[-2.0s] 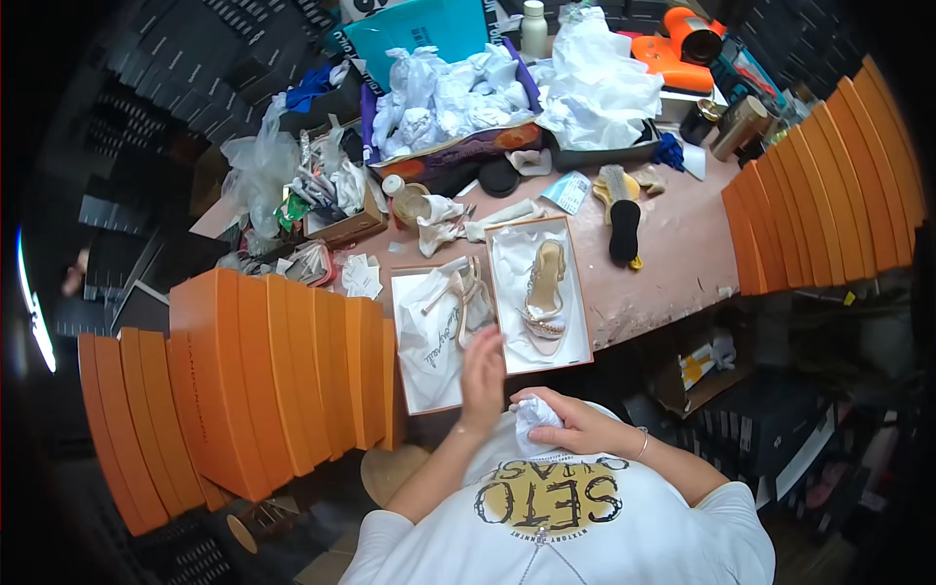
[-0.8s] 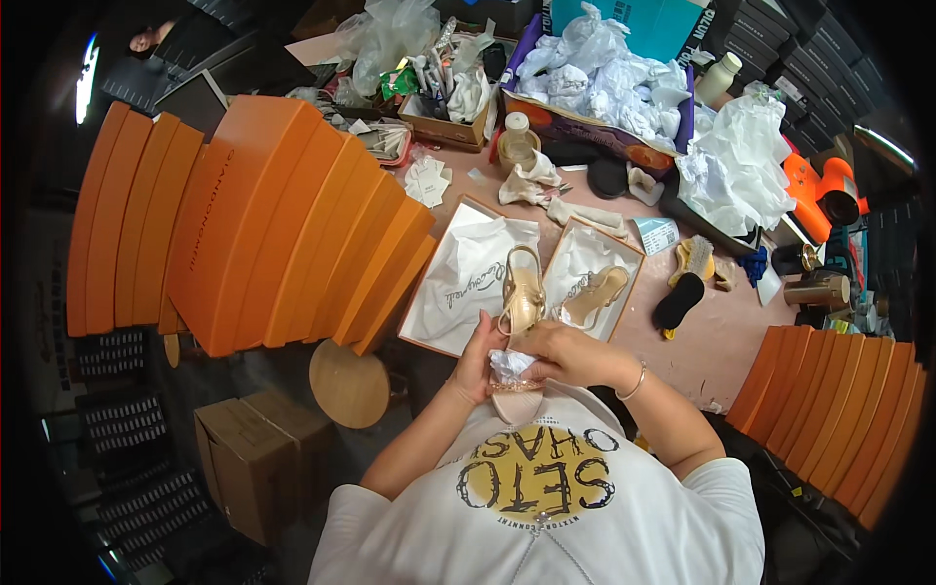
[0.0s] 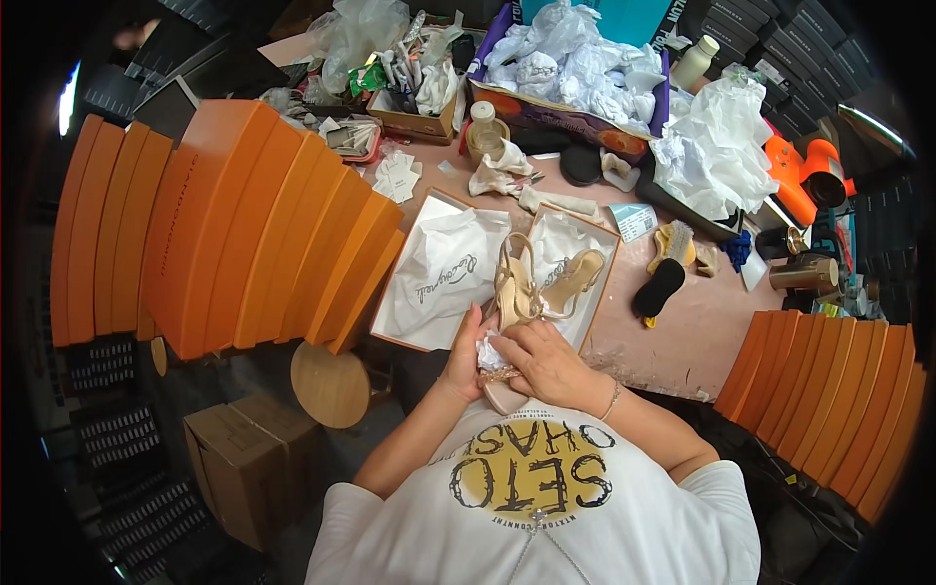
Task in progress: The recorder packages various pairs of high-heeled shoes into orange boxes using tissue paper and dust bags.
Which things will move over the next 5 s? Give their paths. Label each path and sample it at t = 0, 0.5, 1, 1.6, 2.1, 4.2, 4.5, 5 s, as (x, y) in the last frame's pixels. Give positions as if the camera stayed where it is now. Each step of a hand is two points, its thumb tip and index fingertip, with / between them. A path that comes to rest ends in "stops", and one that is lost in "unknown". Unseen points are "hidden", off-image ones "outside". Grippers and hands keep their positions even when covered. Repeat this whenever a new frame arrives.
beige high-heeled sandal: (513, 317) (512, 321) (507, 310) (523, 312) (496, 372) (493, 352) (476, 367) (467, 342)
crumpled white tissue wad: (493, 355) (500, 381) hidden hidden hidden hidden hidden hidden
small yellow and white sponge: hidden hidden hidden hidden hidden (558, 286) (492, 325) (489, 103)
left hand: (474, 303)/(522, 303) (470, 305)/(524, 310) (467, 306)/(513, 308) (446, 333)/(461, 341) (502, 291)/(539, 315) (478, 298)/(506, 273) (453, 306)/(480, 291) (447, 291)/(472, 280)
right hand: (512, 381)/(496, 344) (496, 411)/(493, 372) (482, 416)/(491, 384) (588, 287)/(556, 273) (520, 306)/(498, 312) (561, 295)/(563, 288) (497, 341)/(488, 319) (496, 116)/(490, 99)

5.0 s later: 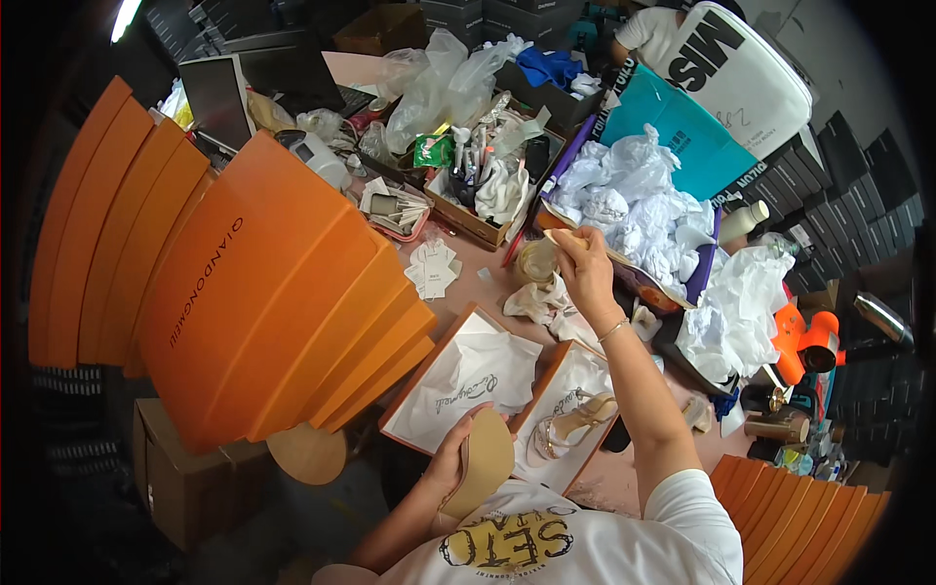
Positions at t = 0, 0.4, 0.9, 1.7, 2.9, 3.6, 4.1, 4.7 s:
beige high-heeled sandal: (480, 469) (476, 467) (487, 474) (484, 475) (481, 496) (476, 494) (472, 491) (470, 436)
small yellow and white sponge: (556, 237) (553, 248) (578, 242) (564, 238) (485, 502) (501, 486) (493, 490) (484, 482)
left hand: (468, 418)/(490, 406) (464, 416)/(486, 406) (475, 423)/(494, 405) (475, 424)/(499, 401) (468, 448)/(495, 429) (469, 449)/(496, 428) (466, 451)/(495, 428) (447, 373)/(472, 379)
right hand: (559, 252)/(558, 233) (544, 266)/(543, 235) (580, 257)/(586, 225) (562, 249)/(562, 224) (488, 508)/(498, 501) (504, 488)/(511, 480) (502, 485)/(513, 478) (484, 492)/(476, 481)

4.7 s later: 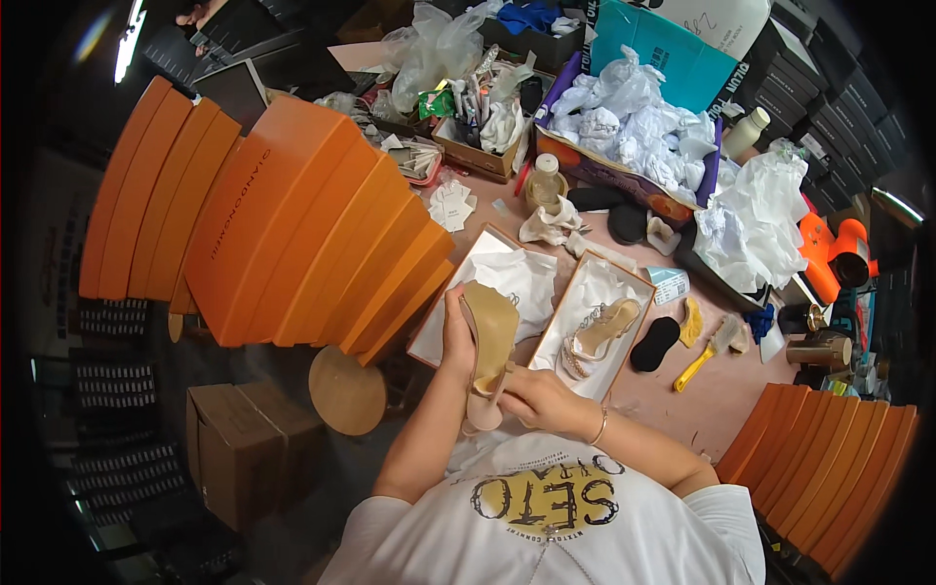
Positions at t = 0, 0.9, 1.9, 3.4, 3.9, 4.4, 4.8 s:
beige high-heeled sandal: (490, 348) (489, 350) (504, 377) (487, 320) stops
beige high-heeled sandal: (600, 335) (600, 335) (600, 335) (569, 351) (550, 360) (531, 368) (528, 363)
small yellow and white sponge: (500, 386) (495, 364) (533, 335) (618, 299) (562, 365) (554, 301) (568, 319)
left hand: (462, 284)/(488, 290) (463, 292)/(493, 285) (499, 317)/(529, 306) (544, 309)/(580, 307) (549, 393)/(564, 354) (532, 393)/(539, 375) (526, 395)/(543, 372)
right hand: (501, 398)/(491, 384) (505, 371)/(507, 362) (540, 351)/(547, 344) (632, 278)/(620, 271) (572, 361)/(583, 357) (539, 342)/(550, 340) (559, 354)/(574, 355)

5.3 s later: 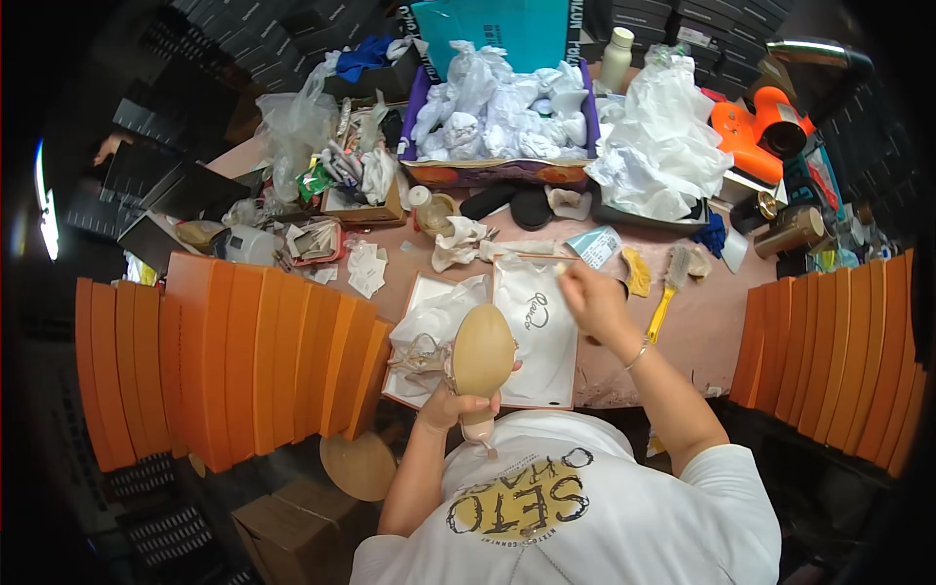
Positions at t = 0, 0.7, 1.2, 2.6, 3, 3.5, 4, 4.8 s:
beige high-heeled sandal: (480, 369) (443, 361) (434, 380) (634, 341) (625, 338) (616, 356) (612, 398) (593, 388)
white dust bag with script logo: (537, 322) (537, 322) (537, 322) (538, 331) (415, 220) (530, 264) (541, 255) (586, 269)
left hand: (485, 403)/(503, 352) (392, 341)/(433, 311) (383, 371)/(424, 333) (525, 288)/(521, 298) (367, 234)/(366, 229) (486, 326)/(502, 316) (511, 318)/(535, 303) (517, 321)/(515, 316)
right hand: (562, 279)/(569, 281) (507, 369)/(483, 380) (507, 434)/(501, 407) (663, 366)/(638, 340) (659, 357)/(631, 333) (651, 368)/(623, 352) (663, 409)/(617, 382) (618, 380)/(586, 353)

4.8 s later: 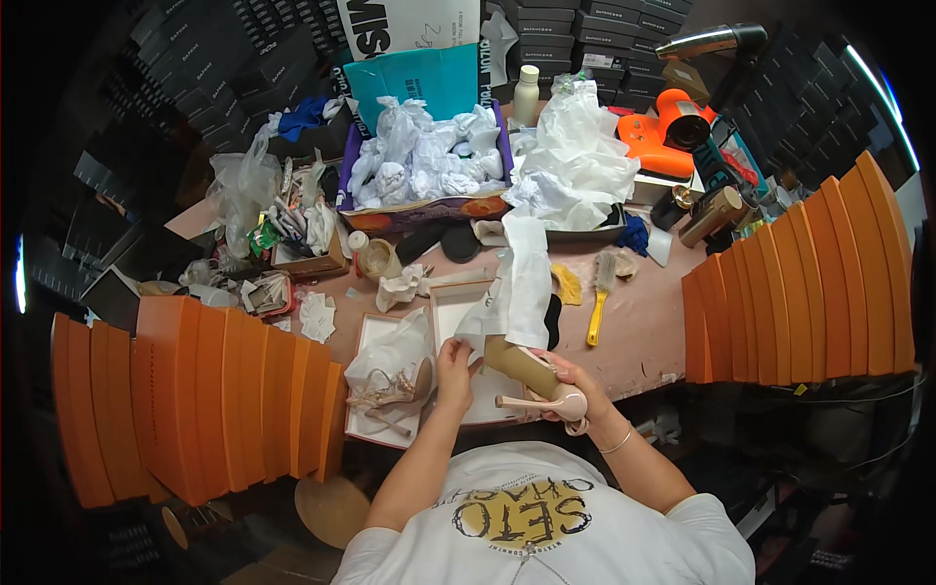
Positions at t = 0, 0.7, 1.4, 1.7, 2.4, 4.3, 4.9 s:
beige high-heeled sandal: (390, 390) (390, 390) (388, 363) (438, 376) (490, 360) (481, 391) (494, 392)
beige high-heeled sandal: (535, 379) (597, 332) (635, 300) stops
white dust bag with script logo: (518, 285) (586, 348) (638, 315) stops
white dust bag with script logo: (389, 358) (389, 358) (389, 358) (389, 358) (385, 362) (434, 322) (428, 335)
left hand: (462, 344)/(459, 340) (580, 431)/(591, 419) (401, 383)/(392, 365) (448, 401)/(451, 384) (435, 356)/(431, 336) (437, 360)/(439, 343) (459, 375)/(457, 355)
right hand: (560, 372)/(527, 355) (582, 334)/(573, 329) (494, 382)/(489, 355) (466, 413)/(451, 390) (535, 379)/(515, 338) (520, 373)/(488, 393) (508, 363)/(478, 377)

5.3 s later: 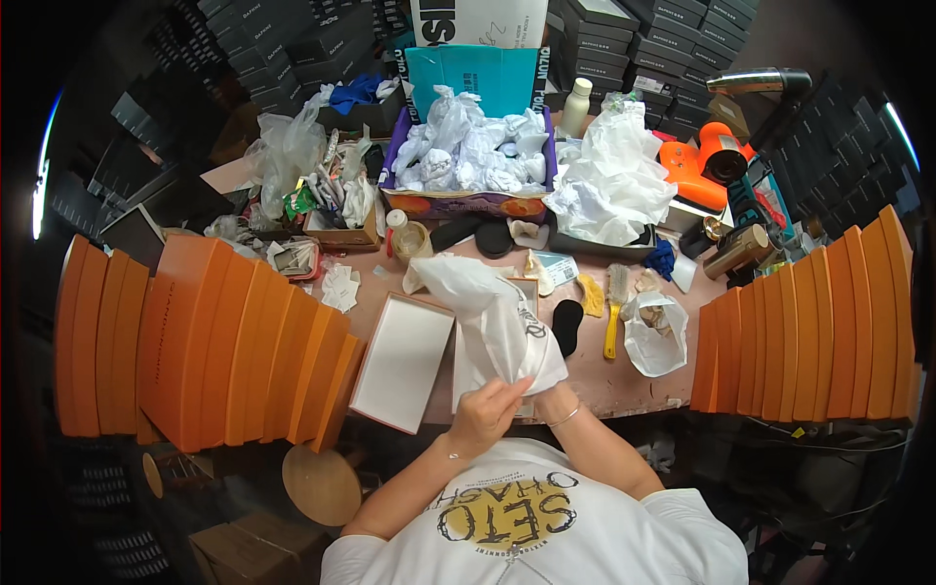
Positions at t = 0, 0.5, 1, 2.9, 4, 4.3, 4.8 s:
white dust bag with script logo: (655, 335) (655, 335) (655, 335) (501, 320) (500, 346) (503, 354) (502, 357)
white dust bag with script logo: (500, 325) (486, 345) (422, 349) (504, 390) hidden hidden hidden
left hand: (516, 400)/(529, 380) (453, 409)/(432, 368) (449, 401)/(431, 377) (487, 327)/(472, 303) (501, 377)/(499, 364) (500, 380)/(499, 369) (501, 384)/(500, 372)
right hand: (506, 345)/(498, 330) (464, 372)/(456, 345) (485, 371)/(472, 346) (517, 363)/(520, 324) (412, 195)/(414, 203) (433, 198)/(433, 198) (445, 202)/(449, 203)

